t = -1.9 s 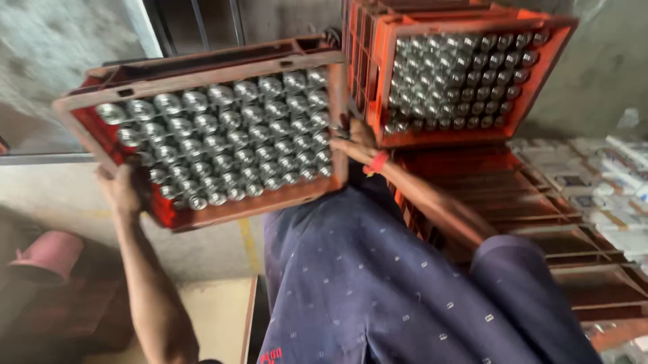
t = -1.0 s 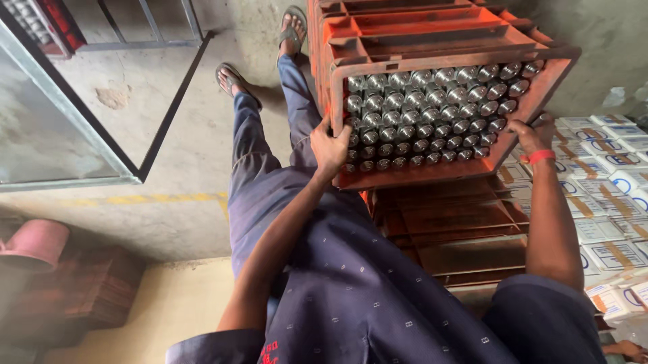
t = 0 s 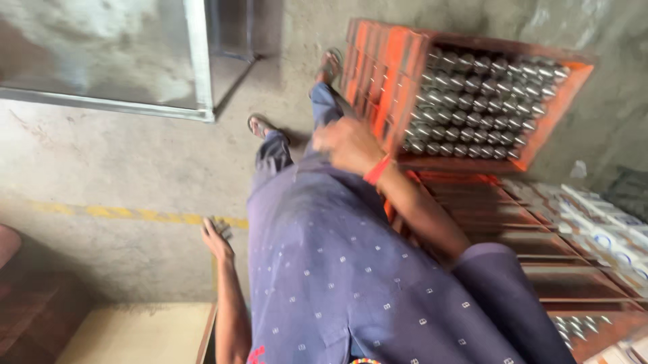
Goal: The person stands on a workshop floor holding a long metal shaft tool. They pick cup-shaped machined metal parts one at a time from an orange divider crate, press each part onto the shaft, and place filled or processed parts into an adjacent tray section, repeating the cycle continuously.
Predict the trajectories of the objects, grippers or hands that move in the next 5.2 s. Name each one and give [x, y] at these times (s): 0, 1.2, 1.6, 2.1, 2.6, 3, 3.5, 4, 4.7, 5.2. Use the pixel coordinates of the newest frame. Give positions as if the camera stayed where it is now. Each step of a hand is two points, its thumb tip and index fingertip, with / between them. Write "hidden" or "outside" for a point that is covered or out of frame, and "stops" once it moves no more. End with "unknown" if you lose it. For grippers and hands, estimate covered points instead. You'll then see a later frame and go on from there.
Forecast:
orange divider crate, mostly empty: hidden outside outside [60, 18] [101, 45] [34, 53] stops
metal shaft tool with pinned head: hidden [93, 79] outside [205, 28] [244, 57] [251, 79] outside outside outside outside
left hand: [200, 213]/[211, 210] [76, 191]/[73, 190] [68, 198]/[60, 209] [40, 73]/outside [85, 101]/[37, 54] [13, 111]/outside [60, 241]/[69, 242] outside outside outside
right hand: [326, 144]/[319, 146] [51, 60]/[70, 87] outside [181, 22]/[200, 27] [225, 48]/[243, 69] [242, 60]/[256, 53] outside outside outside outside

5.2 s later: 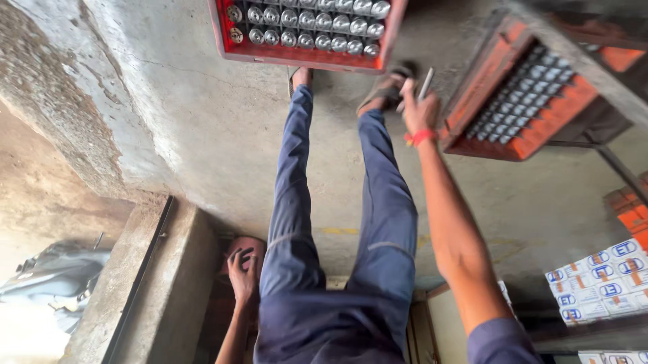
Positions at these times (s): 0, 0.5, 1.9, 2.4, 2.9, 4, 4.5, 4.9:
dark red crate of metal parts: [304, 24] hidden [357, 267] [547, 249] [643, 263] outside outside outside
metal shaft tool with pinned head: [422, 87] hidden hidden [517, 326] [558, 304] [595, 332] outside outside
left hand: [255, 256]/[249, 250] [231, 174]/[220, 164] [286, 258]/[276, 230] outside [549, 243]/[585, 226] outside [597, 361]/[571, 334] [581, 351]/[588, 357]

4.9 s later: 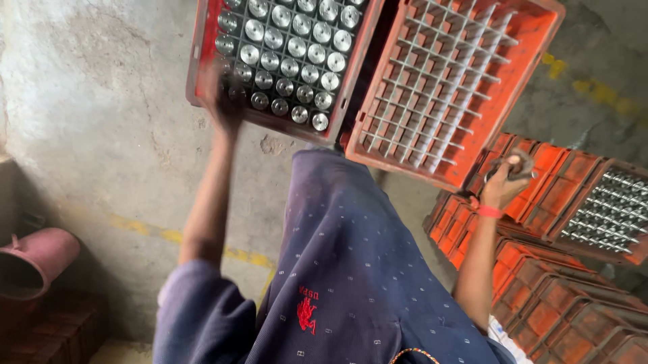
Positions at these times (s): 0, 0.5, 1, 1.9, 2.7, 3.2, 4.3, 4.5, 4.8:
metal shaft tool with pinned head: [518, 172] [506, 130] [485, 108] [438, 163] [422, 152] [447, 147] [429, 142] [422, 147] [424, 148]
cup-shaped machined metal part: [320, 122] [320, 122] [320, 122] [308, 122] [347, 123] [396, 159] [352, 142] [354, 142] [362, 142]
left hand: [235, 69]/[228, 52] [310, 114]/[303, 105] [290, 93]/[279, 85] [298, 116]/[312, 109] [360, 140]/[350, 134] [392, 163]/[388, 153] [341, 154]/[347, 137] [342, 143]/[346, 133] [348, 149]/[355, 143]
right hand: [514, 149]/[519, 144] [482, 111]/[508, 96] [470, 95]/[490, 84] [429, 167]/[420, 144] [404, 166]/[408, 143] [423, 163]/[426, 138] [411, 149]/[420, 148] [406, 154]/[413, 149] [404, 154]/[412, 141]

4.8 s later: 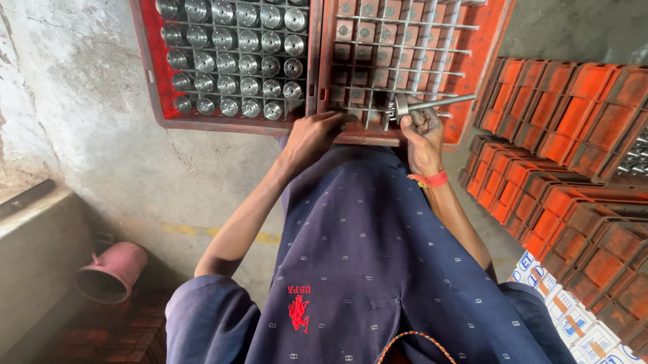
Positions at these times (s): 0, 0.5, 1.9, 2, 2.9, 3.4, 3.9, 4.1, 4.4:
metal shaft tool with pinned head: [422, 105] [415, 108] [431, 100] [437, 98] [416, 111] [420, 103] [432, 114] [460, 93] [451, 100]
cup-shaped machined metal part: [292, 90] [293, 89] [366, 132] [357, 127] [361, 117] stops
cup-shaped machined metal part: [293, 68] [293, 68] [293, 68] [293, 68] [277, 80] [366, 122] [393, 141] [377, 122] [381, 119]
left hand: [337, 128]/[344, 119] [299, 99]/[282, 77] [375, 144]/[359, 118] [358, 137]/[350, 107] [293, 79]/[277, 55] [372, 124]/[362, 113] [398, 149]/[384, 129] [366, 137]/[369, 110] [348, 123]/[356, 110]
right hand: [401, 118]/[408, 100] [398, 123]/[403, 104] [408, 117]/[412, 98] [416, 115]/[421, 95] [397, 124]/[403, 102] [399, 125]/[401, 103] [415, 139]/[412, 114] [437, 112]/[441, 91] [430, 114]/[437, 96]

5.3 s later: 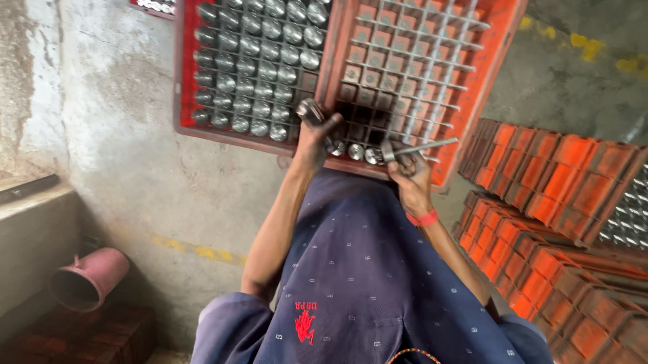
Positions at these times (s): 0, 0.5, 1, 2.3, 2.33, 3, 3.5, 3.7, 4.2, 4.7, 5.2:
metal shaft tool with pinned head: [410, 150] [443, 174] [502, 164] [430, 157] [427, 155] [422, 169] [479, 151] [472, 160] [452, 167] [427, 157] [425, 162]
cup-shaped machined metal part: [311, 112] [402, 186] [387, 162] [395, 161] stops
cup-shaped machined metal part: [310, 59] [310, 59] hidden [285, 74] [287, 81] [387, 179] [412, 165] [417, 168] stops
cup-shaped machined metal part: [314, 36] [314, 36] [314, 36] [314, 36] [314, 36] hidden hidden hidden [315, 38] [307, 90] [378, 174]
left hand: [340, 115]/[329, 116] [398, 188]/[398, 175] [378, 170]/[374, 146] [304, 96]/[295, 69] [314, 96]/[305, 78] [390, 190]/[391, 171] [388, 180]/[408, 163] [379, 154]/[388, 145] [328, 42]/[312, 15] [333, 101]/[325, 98] [383, 182]/[384, 166]
right hand: [387, 162]/[392, 142] [419, 193]/[422, 167] [477, 173]/[483, 153] [408, 168]/[416, 149] [404, 166]/[413, 146] [402, 188]/[407, 162] [456, 162]/[462, 144] [448, 168]/[456, 150] [429, 171]/[438, 156] [404, 168]/[414, 147] [402, 180]/[408, 154]

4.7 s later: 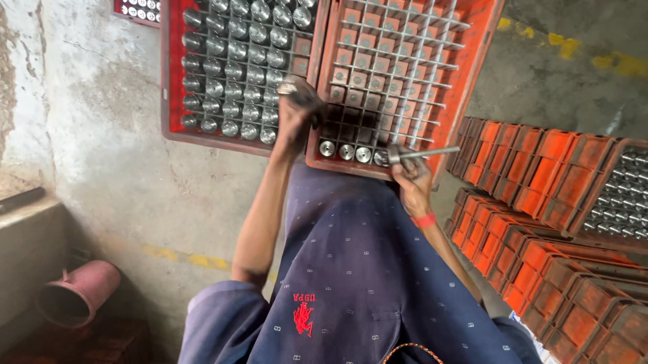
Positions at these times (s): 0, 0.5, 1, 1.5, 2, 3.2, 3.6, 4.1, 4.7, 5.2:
metal shaft tool with pinned head: [415, 155] [412, 159] [426, 158] [465, 159] [440, 172] [398, 154] [452, 111] [448, 132] [439, 158] [440, 126]
cup-shaped machined metal part: [294, 92] [367, 173] [385, 174] [412, 168] hidden hidden hidden hidden hidden hidden
cup-shaped machined metal part: [302, 17] hidden hidden hidden [305, 19] [370, 174] [335, 117] [338, 114] [334, 128] [334, 128]
cup-shaped machined metal part: outside outside outside outside outside outside outside outside outside [329, 64]
left hand: [320, 102]/[312, 99] [373, 180]/[373, 165] [393, 189]/[391, 163] [368, 156]/[377, 145] [315, 26]/outside [377, 189]/[370, 171] [361, 123]/[352, 100] [341, 128]/[356, 102] outside [367, 53]/[356, 63]
right hand: [392, 166]/[401, 145] [391, 177]/[396, 152] [408, 179]/[410, 156] [440, 171]/[449, 156] [418, 177]/[427, 164] [381, 178]/[382, 160] [431, 121]/[436, 107] [426, 141]/[431, 124] [419, 162]/[428, 146] [421, 135]/[425, 120]

